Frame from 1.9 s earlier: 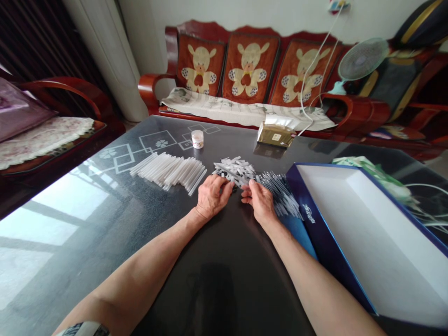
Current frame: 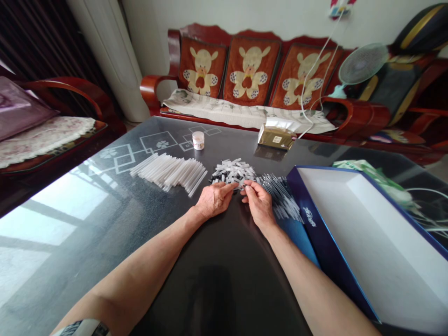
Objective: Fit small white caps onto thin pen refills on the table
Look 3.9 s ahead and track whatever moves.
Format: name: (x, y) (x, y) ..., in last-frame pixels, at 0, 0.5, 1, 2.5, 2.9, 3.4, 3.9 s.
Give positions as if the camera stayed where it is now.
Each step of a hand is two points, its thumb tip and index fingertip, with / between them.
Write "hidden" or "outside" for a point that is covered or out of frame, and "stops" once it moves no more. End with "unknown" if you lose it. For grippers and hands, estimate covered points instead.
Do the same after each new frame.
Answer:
translucent white pen barrel: (229, 188) (227, 190) (215, 185) (218, 185) stops
left hand: (232, 192)/(237, 184) (233, 192)/(235, 189) (225, 181)/(226, 176) (227, 183)/(228, 178) (227, 184)/(229, 179) (228, 187)/(230, 182) (228, 183)/(229, 182)
right hand: (246, 186)/(243, 182) (242, 187)/(239, 184) (240, 192)/(235, 189) (242, 182)/(241, 173) (244, 180)/(237, 174) (240, 185)/(235, 179) (239, 183)/(237, 180)

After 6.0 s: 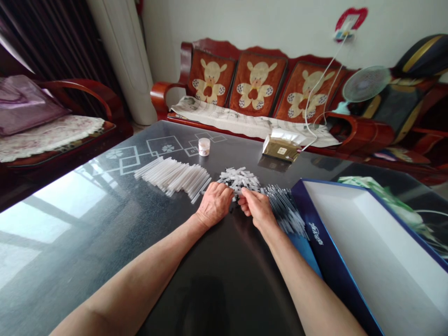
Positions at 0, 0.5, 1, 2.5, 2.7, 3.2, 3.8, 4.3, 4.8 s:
translucent white pen barrel: (230, 194) (232, 193) (272, 185) hidden hidden hidden hidden hidden hidden
translucent white pen barrel: hidden hidden hidden hidden hidden hidden (207, 188) (227, 174) (228, 185)
left hand: (233, 193)/(232, 196) (232, 193)/(231, 194) (225, 189)/(229, 174) (222, 192)/(227, 186) (222, 192)/(223, 188) (217, 186)/(219, 184) (208, 189)/(212, 188) (230, 183)/(233, 177) (233, 185)/(244, 177)
right hand: (242, 187)/(240, 197) (238, 195)/(233, 189) (274, 185)/(270, 183) (271, 200)/(266, 201) (253, 204)/(248, 201) stops

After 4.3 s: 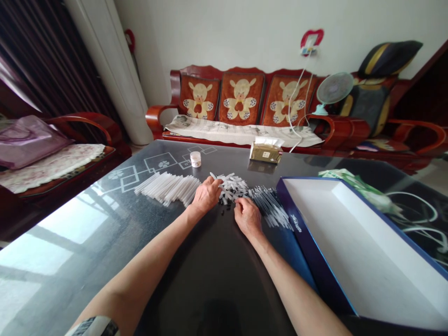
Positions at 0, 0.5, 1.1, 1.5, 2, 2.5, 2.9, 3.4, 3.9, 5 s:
translucent white pen barrel: (216, 181) (218, 190) (215, 190) (214, 193) (217, 193) (215, 193) (214, 196) (215, 194) (216, 196) (214, 192)
thin dark pen refill: hidden hidden hidden hidden (264, 199) (253, 187) (249, 195) (258, 193) (241, 196) hidden
left hand: (219, 188)/(222, 183) (222, 190)/(231, 182) (227, 192)/(232, 187) (229, 194)/(232, 189) (234, 196)/(235, 192) (232, 195)/(234, 190) (233, 197)/(236, 192) (233, 196)/(233, 192) (233, 197)/(233, 195) (230, 195)/(233, 190)
right hand: (239, 204)/(234, 203) (240, 204)/(235, 202) (255, 201)/(253, 200) (256, 202)/(256, 204) (255, 203)/(256, 208) (255, 191)/(254, 189) (251, 190)/(255, 186) (252, 189)/(252, 185) (248, 191)/(246, 192) (255, 189)/(256, 190)

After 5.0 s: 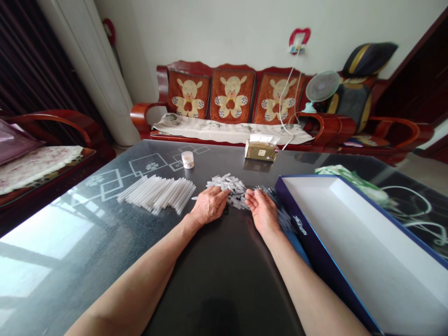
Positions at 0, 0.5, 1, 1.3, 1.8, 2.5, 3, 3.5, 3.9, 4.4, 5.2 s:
translucent white pen barrel: (210, 196) (207, 196) (208, 197) (211, 197) (215, 199) (215, 200) (216, 198) (216, 198) (217, 200) (217, 201) (217, 184)
small black pen tip: hidden (230, 204) (232, 200) (237, 197) (235, 197) (233, 199) (234, 198) (235, 200) hidden hidden hidden
left hand: (228, 198)/(230, 193) (221, 193)/(227, 186) (222, 194)/(225, 190) (226, 198)/(230, 193) (231, 200)/(233, 195) (230, 202)/(231, 199) (231, 201)/(232, 200) (232, 201)/(232, 201) (235, 204)/(235, 204) (234, 204)/(232, 207) (222, 182)/(224, 188)
right hand: (254, 190)/(255, 192) (233, 206)/(226, 202) (233, 204)/(230, 201) (238, 198)/(237, 194) (237, 200)/(236, 195) (235, 202)/(234, 197) (236, 198)/(235, 201) (238, 201)/(236, 201) (242, 201)/(240, 210) (241, 200)/(239, 211) (238, 199)/(234, 206)

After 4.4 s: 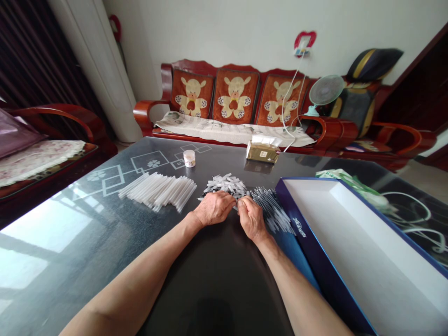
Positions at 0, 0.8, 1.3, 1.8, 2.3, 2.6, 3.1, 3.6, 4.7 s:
translucent white pen barrel: (217, 200) (218, 183) (214, 184) (219, 194) (221, 199) (222, 198) (223, 199) (224, 201) (228, 201)
small white pen cap: hidden hidden (235, 203) (244, 192) (244, 194) (239, 195) (238, 197) (236, 199) (239, 201)
left hand: (235, 204)/(232, 207) (224, 181)/(225, 188) (218, 177)/(217, 177) (227, 194)/(230, 191) (232, 202)/(232, 201) (231, 200)/(230, 200) (231, 201)/(229, 201) (232, 203)/(228, 206) (232, 204)/(230, 206)
right hand: (241, 200)/(239, 211) (239, 199)/(234, 206) (235, 209)/(232, 208) (245, 197)/(242, 193) (248, 193)/(249, 191) (245, 195)/(245, 193) (241, 197)/(241, 193) (240, 196)/(236, 199) (238, 198)/(240, 202)

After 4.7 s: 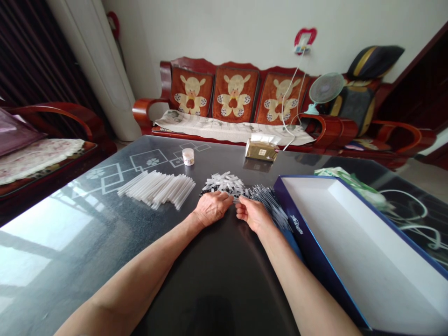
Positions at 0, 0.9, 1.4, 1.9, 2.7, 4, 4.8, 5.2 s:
translucent white pen barrel: (226, 199) (240, 187) (327, 210) hidden hidden hidden hidden hidden
translucent white pen barrel: hidden hidden hidden hidden (191, 199) (204, 190) (216, 191) (213, 194)
thin dark pen refill: hidden hidden hidden hidden hidden (262, 200) (251, 192) (261, 195)
left hand: (230, 202)/(229, 203) (226, 195)/(227, 180) (211, 185)/(216, 178) (209, 185)/(213, 180) (193, 183)/(195, 183) (215, 186)/(213, 184) (227, 195)/(230, 186) (230, 196)/(232, 189)
right hand: (236, 195)/(239, 200) (251, 193)/(246, 192) (321, 212)/(318, 214) (308, 210)/(306, 214) (239, 207)/(233, 205) (257, 203)/(256, 203) (251, 192)/(249, 187) (256, 190)/(248, 191)

